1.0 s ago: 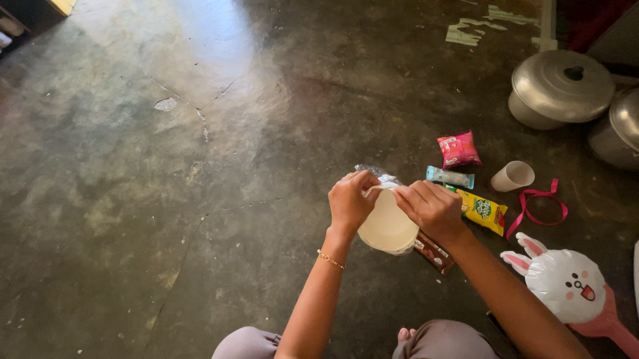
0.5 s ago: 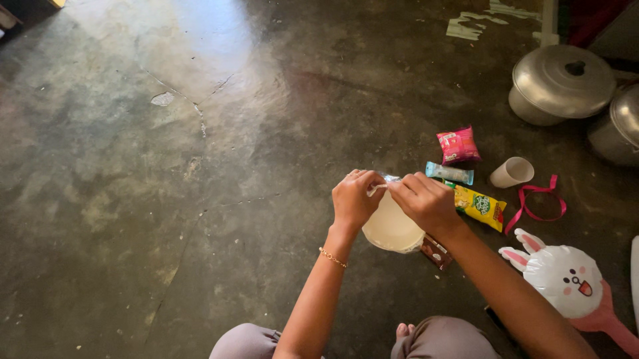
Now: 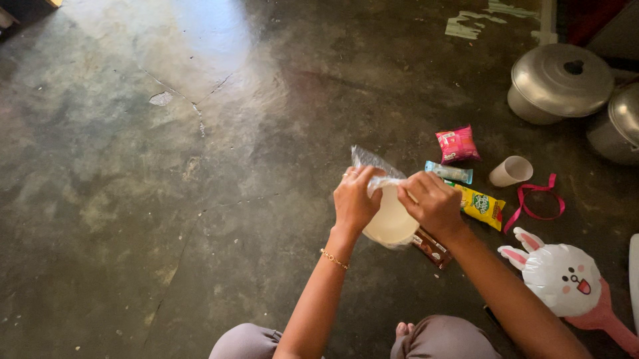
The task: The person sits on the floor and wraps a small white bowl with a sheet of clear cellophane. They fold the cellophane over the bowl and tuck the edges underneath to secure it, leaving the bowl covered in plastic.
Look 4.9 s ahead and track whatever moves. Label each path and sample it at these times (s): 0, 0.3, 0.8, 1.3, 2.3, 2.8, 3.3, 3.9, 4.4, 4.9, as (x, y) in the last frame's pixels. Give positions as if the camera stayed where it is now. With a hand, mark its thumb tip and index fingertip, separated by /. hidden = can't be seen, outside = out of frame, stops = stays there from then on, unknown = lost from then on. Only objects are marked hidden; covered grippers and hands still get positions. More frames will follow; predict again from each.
small white bowl: (390, 215) (391, 195) (398, 204) (393, 193) (408, 176) (397, 177) (390, 183) (390, 184) (389, 181) (389, 179)
clear cellophane bag: (377, 170) (376, 154) (390, 162) (389, 153) (373, 140) (383, 140) (392, 144) (381, 147) (380, 140) (381, 139)
left hand: (378, 188)/(380, 174) (372, 175)/(368, 171) (380, 176)/(377, 172) (367, 183)/(361, 173) (397, 192)/(392, 188) (368, 177)/(364, 177) (361, 180)/(358, 179) (373, 183)/(370, 183) (371, 182)/(369, 181) (370, 186)/(358, 191)
right hand: (400, 185)/(408, 186) (409, 175)/(411, 169) (404, 172)/(407, 170) (405, 168)/(412, 162) (399, 193)/(407, 190) (423, 165)/(434, 149) (417, 172)/(419, 170) (409, 179)/(411, 179) (406, 176)/(408, 175) (415, 171)/(418, 169)

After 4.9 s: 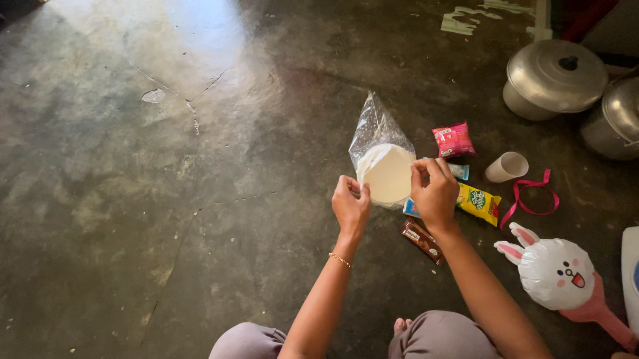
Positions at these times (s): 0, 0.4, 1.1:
small white bowl: (386, 175) (402, 174) (402, 170)
clear cellophane bag: (378, 135) (388, 140) (351, 98)
left hand: (367, 181)/(356, 187) (378, 186)/(369, 185) (417, 200)/(404, 186)
right hand: (413, 166)/(416, 164) (385, 188)/(390, 179) (403, 191)/(400, 180)

